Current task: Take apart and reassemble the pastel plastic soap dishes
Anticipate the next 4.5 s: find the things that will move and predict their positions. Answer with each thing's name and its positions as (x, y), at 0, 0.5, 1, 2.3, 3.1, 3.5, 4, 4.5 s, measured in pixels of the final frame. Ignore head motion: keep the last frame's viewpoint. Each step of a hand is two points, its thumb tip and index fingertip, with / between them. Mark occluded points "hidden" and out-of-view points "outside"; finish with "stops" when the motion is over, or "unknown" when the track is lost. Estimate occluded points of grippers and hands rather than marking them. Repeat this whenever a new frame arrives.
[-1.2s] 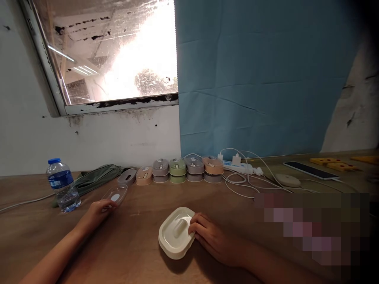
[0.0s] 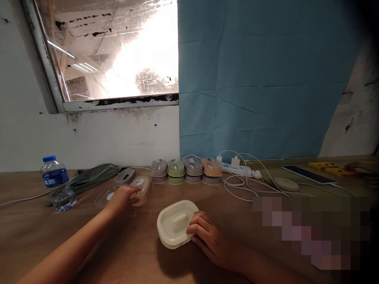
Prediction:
cream soap dish tray: (178, 222) (188, 199) (168, 207) (141, 178) stops
pink soap dish shell: (140, 190) (186, 241) (185, 239) (182, 231) (175, 237) stops
clear plastic lid: (140, 185) (186, 233) (185, 232) (183, 223) (148, 198) (151, 206) (151, 204) (113, 191)
left hand: (138, 197)/(142, 189) (168, 230)/(176, 220) (157, 232)/(164, 233) (159, 192)/(162, 186) (132, 193)/(134, 195) (143, 207)/(144, 206) (146, 214)/(154, 214) (108, 197)/(112, 197)
right hand: (195, 236)/(189, 237) (203, 217)/(196, 213) (201, 233)/(187, 217) (202, 243)/(184, 232) (202, 247)/(187, 247) stops

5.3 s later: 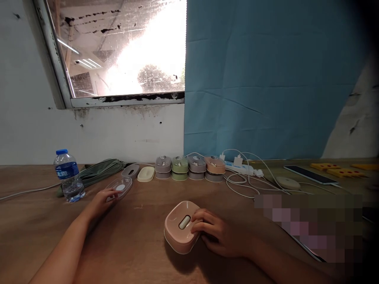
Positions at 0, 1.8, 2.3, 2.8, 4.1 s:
pink soap dish shell: (183, 226) (132, 163) (133, 167) stops
left hand: (119, 198)/(123, 195) (132, 170)/(134, 165) (134, 172)/(134, 168) stops

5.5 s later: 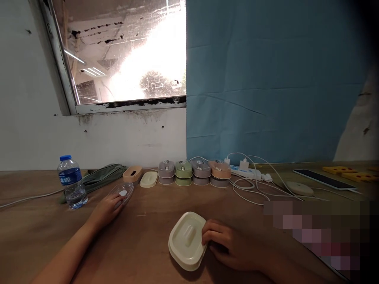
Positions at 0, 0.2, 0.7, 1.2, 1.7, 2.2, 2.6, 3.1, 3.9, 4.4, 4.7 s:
cream soap dish tray: (188, 239) (188, 239) (183, 231) (148, 185) (148, 175) (152, 175) (148, 177) stops
gray soap dish shell: (166, 169) (166, 169) (166, 169) (166, 169) (166, 169) (166, 169) (167, 168) (171, 212) (183, 231) stops
clear plastic lid: (166, 165) (166, 165) (166, 165) (166, 165) (166, 165) (166, 165) (167, 165) (172, 204) (166, 201) (165, 204) (158, 195)
left hand: (124, 203)/(126, 198) (127, 203)/(129, 193) (178, 256)/(185, 250) (150, 197)/(151, 194) (148, 183)/(150, 181) (158, 180)/(154, 170) (171, 173)/(164, 165) (165, 222)/(163, 206) (154, 204)/(152, 207) (159, 219)/(164, 213) (152, 208)/(159, 205)
right hand: (216, 246)/(205, 249) (216, 247)/(204, 249) (216, 248)/(196, 238) (216, 251)/(205, 255) (217, 252)/(205, 256) (217, 252)/(205, 256) (216, 252)/(204, 254) (216, 250)/(201, 245) (212, 247)/(197, 244) (212, 247)/(199, 247) (213, 248)/(200, 248)

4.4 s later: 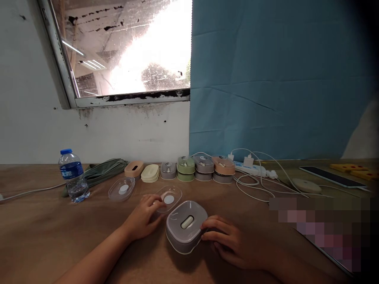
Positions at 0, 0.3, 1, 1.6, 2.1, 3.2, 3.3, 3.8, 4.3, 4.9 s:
gray soap dish shell: (187, 226) (186, 226) (187, 226) (187, 226) (189, 225) (181, 210) (183, 213) (150, 172) (135, 161) (136, 165)
clear plastic lid: (169, 199) (161, 190) (122, 186) stops
cream soap dish tray: (187, 222) (187, 222) (188, 223) (188, 222) (190, 222) (187, 232) (189, 233) (188, 228) stops
left hand: (162, 214)/(167, 208) (155, 203)/(162, 200) (127, 192)/(127, 192) (125, 195)/(125, 192) (180, 259)/(194, 233) (172, 226)/(178, 213) (174, 233)/(181, 217) (148, 193)/(153, 183) (136, 166)/(137, 162) (136, 170)/(135, 163)
right hand: (217, 243)/(203, 242) (217, 244)/(204, 243) (217, 244)/(206, 246) (217, 245)/(206, 246) (218, 244)/(206, 245) (217, 244)/(198, 236) stops

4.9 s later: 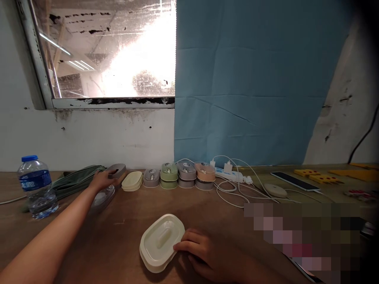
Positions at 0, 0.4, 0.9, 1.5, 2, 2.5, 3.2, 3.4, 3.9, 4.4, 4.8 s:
cream soap dish tray: (162, 241) (161, 242) (135, 181) (134, 177) (130, 179) stops
gray soap dish shell: (152, 178) (152, 178) (152, 178) (152, 178) (152, 179) (159, 240) (166, 253) stops
clear plastic lid: (152, 174) (152, 174) (152, 174) (152, 174) (152, 175) (160, 230) (149, 215) (140, 216) (138, 215) (93, 189) (96, 196)
left hand: (116, 178)/(116, 171) (146, 240)/(157, 228) (138, 195)/(142, 194) (133, 182)/(135, 179) (150, 187)/(154, 179) (156, 249)/(152, 242) (134, 209)/(133, 209) (128, 208)/(128, 209) (129, 229)/(136, 229) (93, 198)/(99, 195) (96, 204)/(99, 202)
right hand: (193, 258)/(174, 250) (193, 258)/(174, 250) (195, 254)/(184, 256) (195, 255)/(184, 256) (195, 255)/(184, 255) (192, 251)/(179, 247) (193, 259)/(179, 260) stops

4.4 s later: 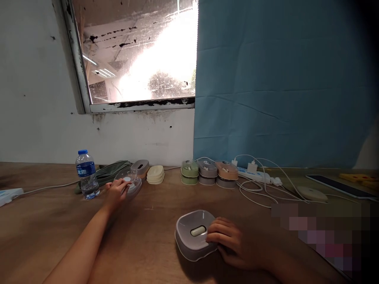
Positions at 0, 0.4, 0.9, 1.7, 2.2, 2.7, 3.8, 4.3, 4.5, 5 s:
gray soap dish shell: (197, 234) (197, 234) (197, 235) (191, 216) (193, 219) (182, 195) (158, 169) stops
cream soap dish tray: (198, 230) (198, 231) (198, 231) (193, 221) (194, 234) stops
green soap dish with lid: (190, 168) (190, 168) (190, 168) (190, 168) (190, 168) (190, 168) (190, 168) (185, 168) (181, 174) (176, 200)
left hand: (129, 186)/(132, 184) (131, 192)/(132, 190) (141, 193)/(138, 181) (183, 228)/(183, 222) (188, 239)/(187, 228) (178, 208)/(178, 200) (192, 175)/(183, 162) (189, 171)/(182, 162) (183, 179)/(176, 168) (167, 190)/(167, 179)
right hand: (221, 245)/(206, 243) (222, 246)/(207, 243) (222, 247)/(207, 243) (216, 236)/(202, 226) (218, 234)/(207, 229) (216, 237)/(213, 240) (215, 243)/(209, 241) (217, 243)/(209, 239) stops

